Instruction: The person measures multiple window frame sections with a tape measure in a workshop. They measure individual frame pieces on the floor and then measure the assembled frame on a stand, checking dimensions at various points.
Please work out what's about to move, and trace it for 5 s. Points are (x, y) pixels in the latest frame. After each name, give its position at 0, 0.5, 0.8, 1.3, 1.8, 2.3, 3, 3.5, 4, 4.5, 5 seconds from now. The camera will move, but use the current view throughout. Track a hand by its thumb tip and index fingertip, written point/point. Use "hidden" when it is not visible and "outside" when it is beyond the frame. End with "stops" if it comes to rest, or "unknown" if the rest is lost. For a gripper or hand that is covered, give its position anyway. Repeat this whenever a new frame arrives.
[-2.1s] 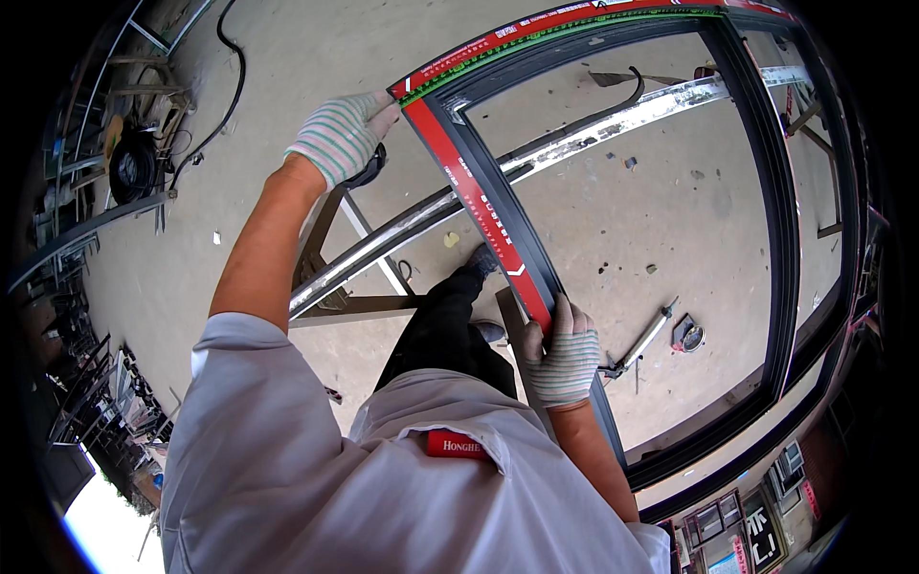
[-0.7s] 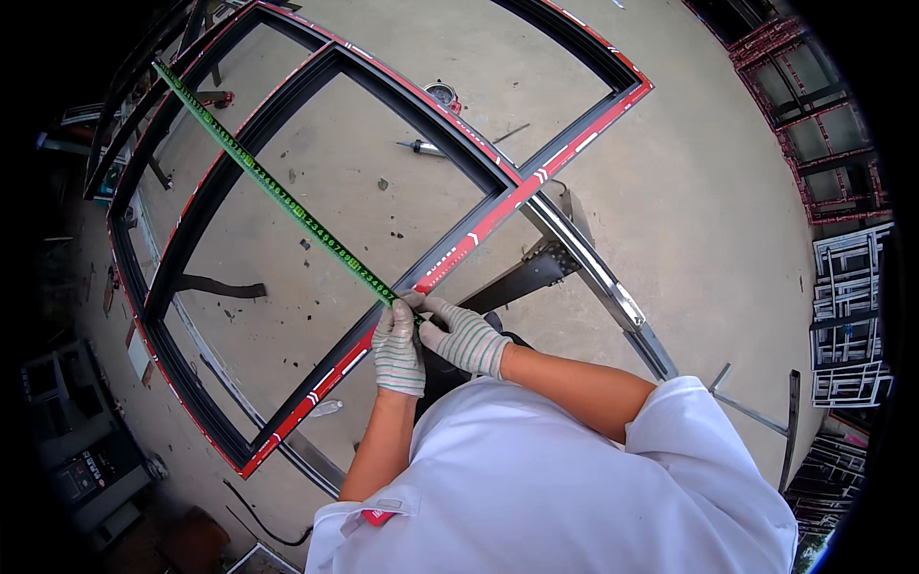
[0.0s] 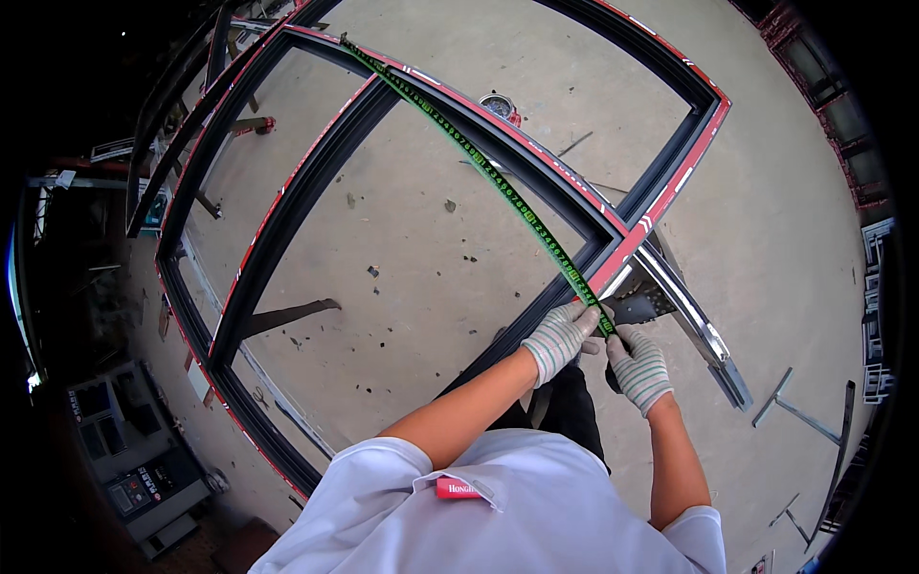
green tape measure with black case: (491, 175) (525, 172) (521, 162) (541, 173) (553, 177) stops
left hand: (593, 308)/(606, 316) (553, 193)/(564, 198) (544, 180)/(553, 184) (539, 168)/(541, 173) (538, 164)/(535, 171) stops
right hand: (612, 341)/(609, 340) (644, 311)/(646, 307) (643, 295)/(646, 292) (643, 279)/(647, 280) (647, 273)/(649, 274) stops

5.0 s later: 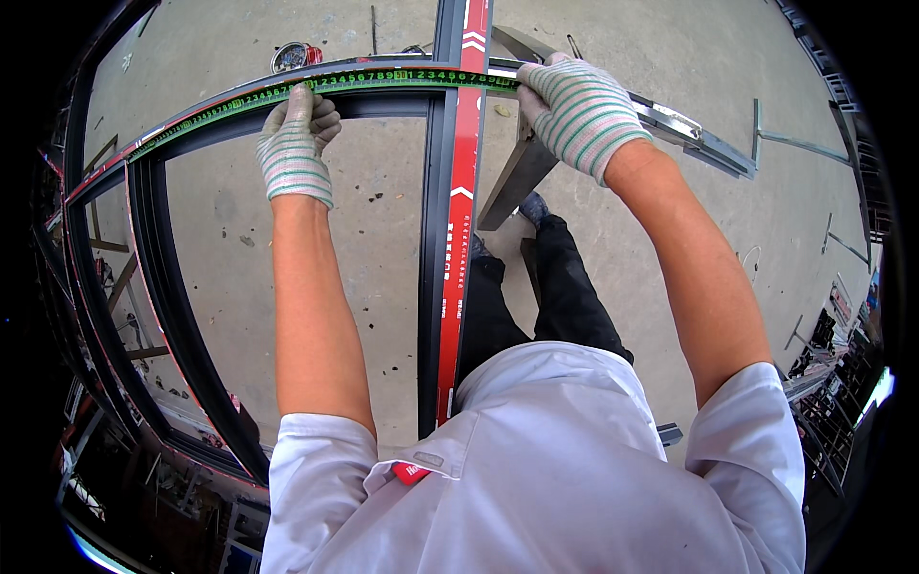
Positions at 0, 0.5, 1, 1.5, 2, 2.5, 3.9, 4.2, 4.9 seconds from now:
green tape measure with black case: (333, 80) (332, 80) (335, 128) (508, 184) (783, 161) (794, 121) hidden hidden hidden
left hand: (302, 85)/(313, 97) (302, 86)/(313, 97) (341, 123)/(348, 132) (550, 208)/(547, 203) (790, 213)/(780, 218) (809, 176)/(799, 185) unknown
right hand: (529, 87)/(533, 85) (529, 88)/(531, 84) (538, 171)/(538, 166) (644, 274)/(628, 268) (781, 278)/(770, 274) (803, 232)/(796, 234) unknown

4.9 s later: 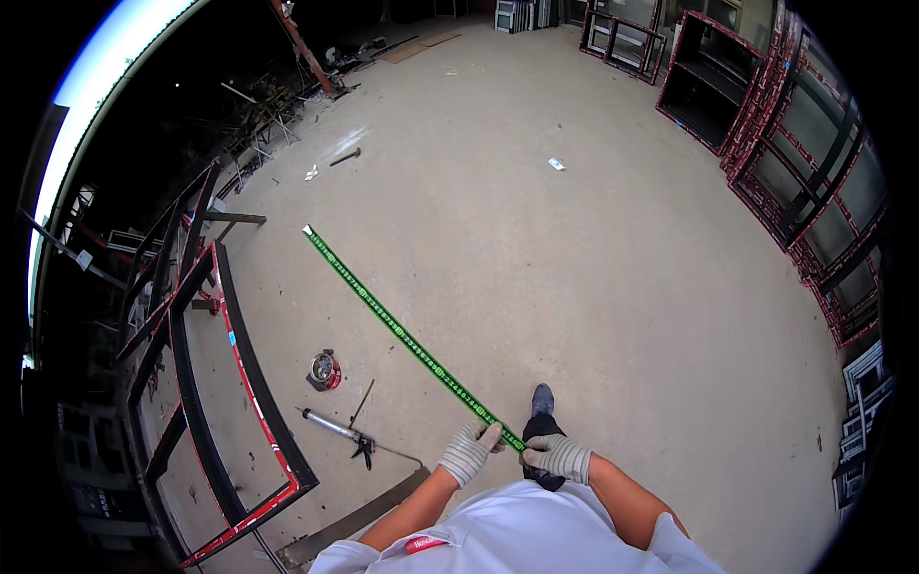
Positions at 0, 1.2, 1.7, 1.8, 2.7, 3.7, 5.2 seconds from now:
green tape measure with black case: (409, 342) (426, 84) (393, 63) (391, 61) (364, 36) (361, 25) (344, 24)
left hand: (500, 426)/(502, 436) (470, 96)/(474, 104) (433, 63)/(438, 69) (428, 61)/(433, 66) (391, 34)/(394, 37) (381, 21)/(383, 24) (358, 20)/(359, 20)
right hand: (523, 458)/(522, 459) (491, 103)/(490, 110) (451, 59)/(449, 66) (444, 55)/(443, 62) (401, 30)/(401, 35) (386, 20)/(388, 22) (363, 17)/(364, 19)

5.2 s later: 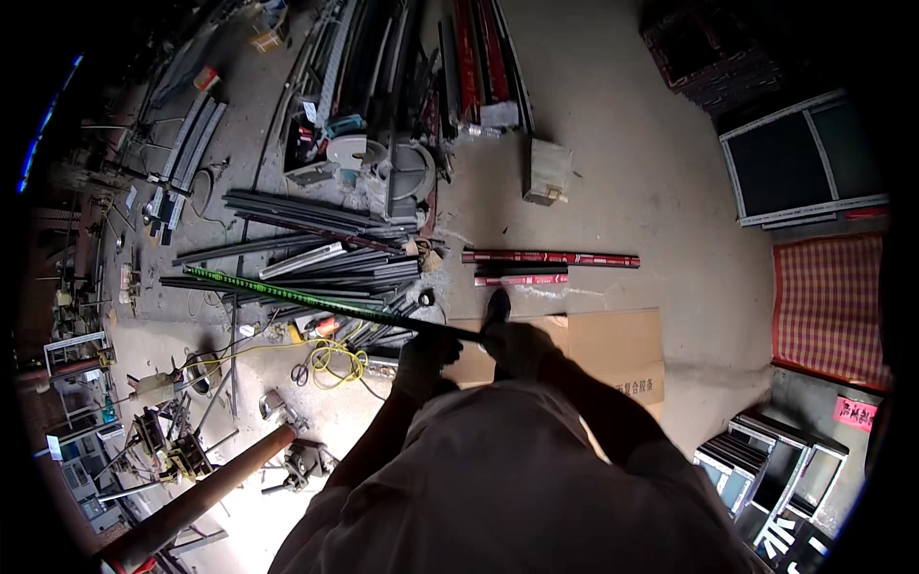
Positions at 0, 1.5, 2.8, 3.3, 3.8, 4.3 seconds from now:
green tape measure with black case: (345, 309) (404, 71) (422, 76) (426, 77) (423, 71) (416, 74)
short black aluminium profile with red film: hidden hidden (426, 95) (408, 112) (379, 185) (379, 204)
left hand: (446, 339)/(453, 347) (428, 123)/(430, 131) (423, 126)/(416, 124) (422, 156)/(412, 151) (386, 179)/(380, 179) (378, 195)/(371, 196)
right hand: (485, 348)/(489, 350) (452, 75)/(456, 79) (423, 76)/(426, 83) stops

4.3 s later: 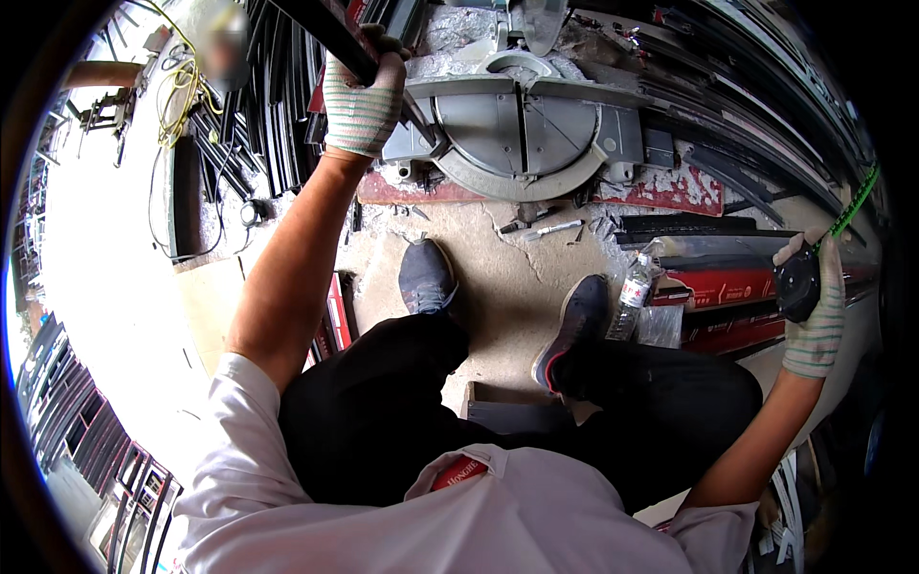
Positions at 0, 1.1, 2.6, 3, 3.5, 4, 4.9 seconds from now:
green tape measure with black case: (833, 230) (830, 218) (823, 214) (821, 216) (820, 215) (819, 213) (815, 206)
short black aluminium profile with red film: (359, 65) (360, 58) (303, 120) (302, 125) (256, 81) (341, 71) (442, 140)
left hand: (396, 54)/(387, 36) (396, 44)/(396, 56) (230, 114)/(238, 117) (235, 119)/(242, 124) (247, 53)/(268, 53) (362, 43)/(373, 59) (428, 151)/(421, 128)
right hand: (828, 242)/(807, 231) (824, 231)/(801, 223) (814, 227)/(796, 222) (812, 228)/(792, 225) (812, 227)/(791, 222) (810, 229)/(793, 224) (803, 224)/(785, 220)

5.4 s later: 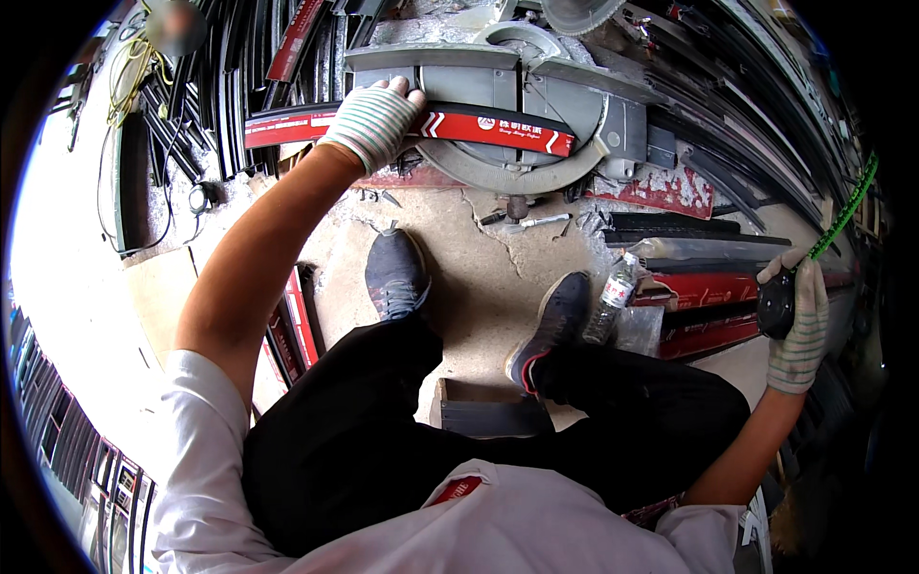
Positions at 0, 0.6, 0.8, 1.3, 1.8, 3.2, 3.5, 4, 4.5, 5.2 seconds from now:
green tape measure with black case: (821, 247) (822, 239) (823, 237) (820, 216) (647, 93) (478, 130) (504, 133) stops
short black aluminium profile with red film: (416, 122) (423, 125) (423, 126) (420, 120) (419, 117) (412, 114) (453, 114) stops
left hand: (414, 133)/(414, 100) (421, 127)/(424, 103) (422, 123)/(424, 101) (424, 121)/(432, 81) (430, 125)/(435, 76) (343, 142)/(352, 95) (329, 141)/(342, 99) (323, 132)/(336, 96) (323, 130)/(334, 101) (316, 126)/(328, 101)
right hand: (809, 263)/(787, 258) (803, 263)/(782, 258) (802, 263)/(780, 257) (788, 263)/(766, 261) (720, 261)/(710, 269) (662, 170)/(664, 172) (653, 170)/(656, 176) (643, 170)/(643, 171) stops

